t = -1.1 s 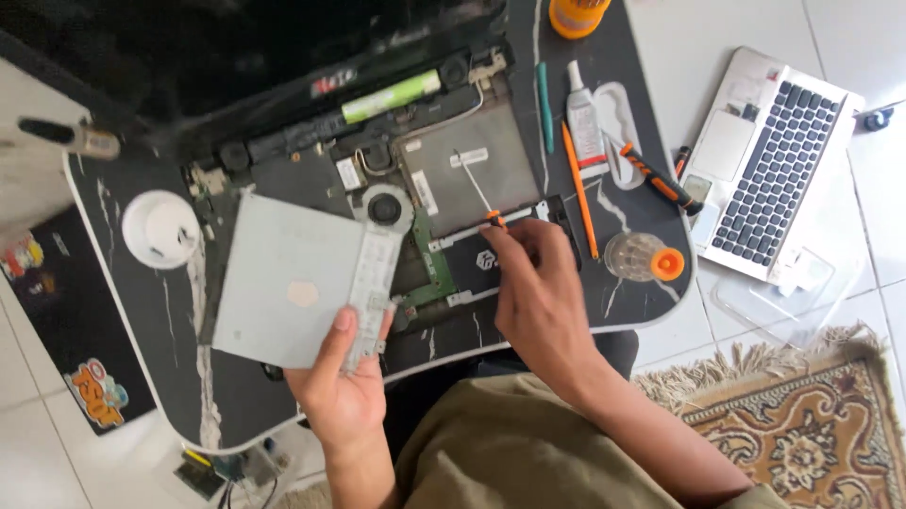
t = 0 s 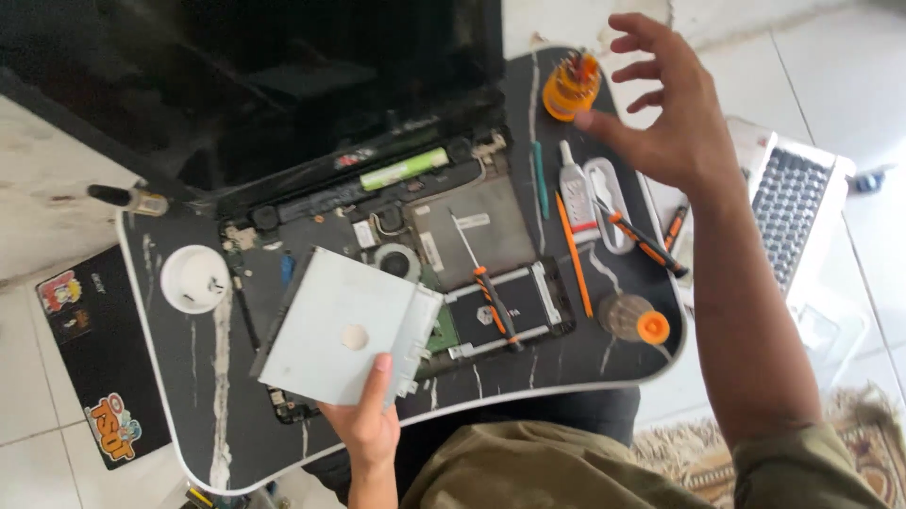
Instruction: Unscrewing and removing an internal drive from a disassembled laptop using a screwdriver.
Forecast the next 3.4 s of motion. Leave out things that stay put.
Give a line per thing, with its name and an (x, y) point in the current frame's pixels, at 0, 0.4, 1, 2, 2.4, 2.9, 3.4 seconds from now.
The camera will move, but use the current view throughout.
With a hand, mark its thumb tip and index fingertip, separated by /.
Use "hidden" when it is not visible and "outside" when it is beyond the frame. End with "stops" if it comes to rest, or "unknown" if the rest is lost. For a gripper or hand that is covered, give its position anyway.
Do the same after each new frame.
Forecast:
orange screwdriver bit holder: (572, 86) (567, 96) (563, 93) (563, 93) (559, 84) (559, 80) (556, 73)
left hand: (381, 358)/(310, 321) (371, 350)/(315, 312) (375, 347)/(313, 320) (393, 338)/(331, 344) stops
right hand: (578, 121)/(617, 23) (555, 111)/(556, 63) (577, 105)/(575, 18) (551, 91)/(589, 38) (566, 82)/(570, 47) (595, 83)/(572, 45) (556, 82)/(581, 46)

